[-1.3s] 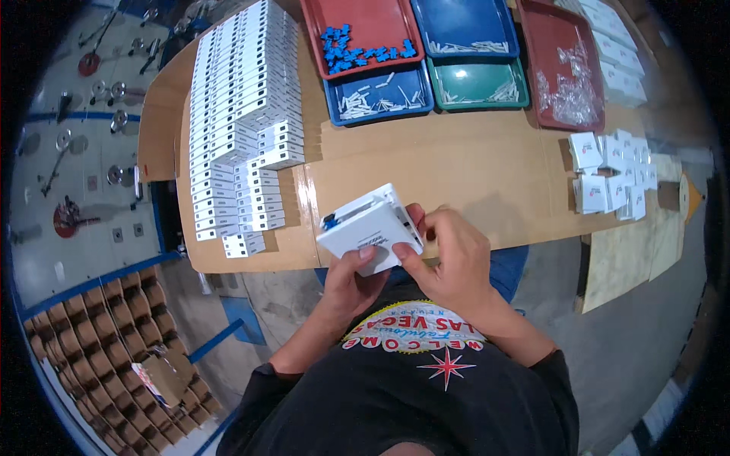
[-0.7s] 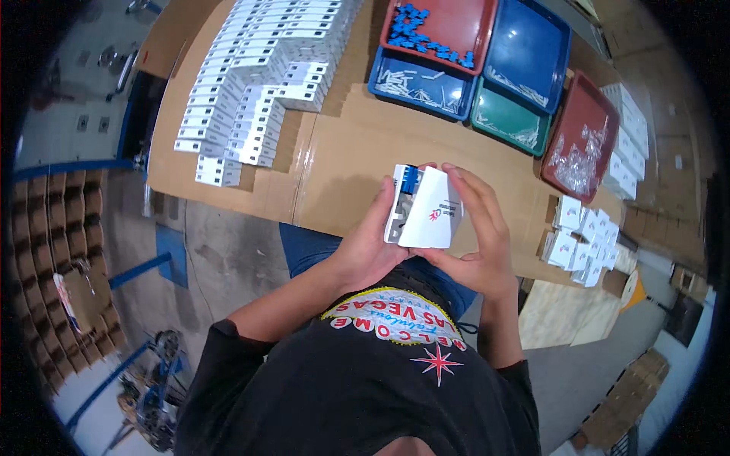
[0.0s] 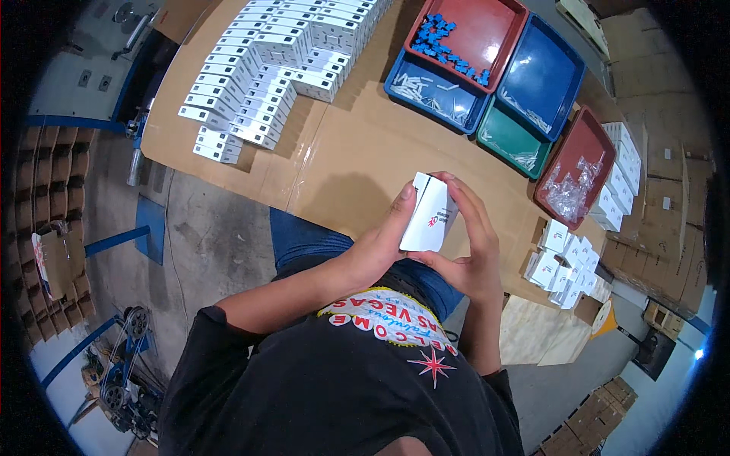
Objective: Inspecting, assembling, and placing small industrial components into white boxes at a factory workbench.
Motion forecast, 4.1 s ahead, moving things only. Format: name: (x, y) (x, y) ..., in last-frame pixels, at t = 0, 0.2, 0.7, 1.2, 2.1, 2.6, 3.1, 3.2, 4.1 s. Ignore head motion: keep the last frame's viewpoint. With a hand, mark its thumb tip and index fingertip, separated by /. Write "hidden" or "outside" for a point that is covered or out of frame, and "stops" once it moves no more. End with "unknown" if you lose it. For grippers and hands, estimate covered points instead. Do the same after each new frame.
white plastic case with printed lid: (428, 213) (432, 210) (415, 200) (395, 200) (409, 230) (430, 234) (433, 243) stops
left hand: (403, 183)/(440, 188) (425, 207)/(433, 196) (403, 232)/(410, 200) (374, 230)/(390, 196) (395, 252)/(405, 209) (402, 237)/(412, 210) (403, 243)/(413, 215) stops
right hand: (413, 255)/(447, 183) (420, 246)/(454, 180) (431, 241)/(469, 194) (401, 248)/(441, 250) (435, 252)/(441, 216) (435, 253)/(445, 219) (438, 265)/(450, 224) stops

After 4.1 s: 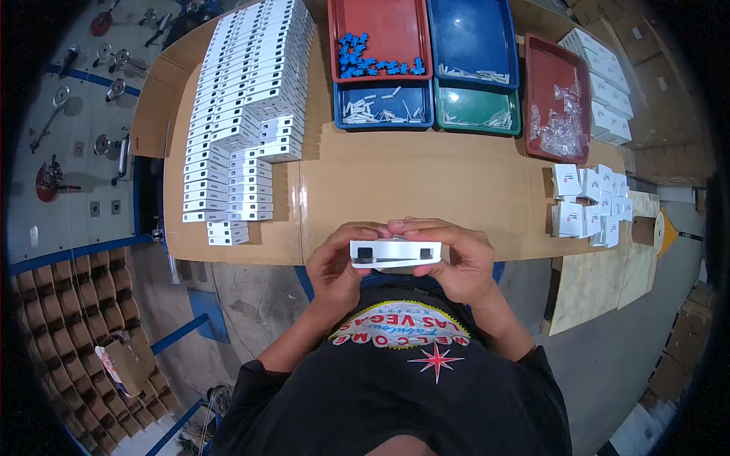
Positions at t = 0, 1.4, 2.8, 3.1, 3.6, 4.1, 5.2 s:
white plastic case with printed lid: (396, 254) (397, 248) (389, 236) (372, 244) (365, 249) (367, 251) (387, 208)
left hand: (369, 264)/(372, 235) (369, 257)/(371, 231) (362, 226)/(364, 211) (312, 202)/(349, 225) (304, 208)/(339, 232) (303, 205)/(339, 230) (366, 189)/(375, 173)
right hand: (409, 272)/(406, 236) (409, 267)/(407, 230) (397, 247)/(403, 227) (380, 262)/(389, 240) (371, 270)/(381, 244) (368, 268)/(381, 241) (377, 232)/(384, 182)

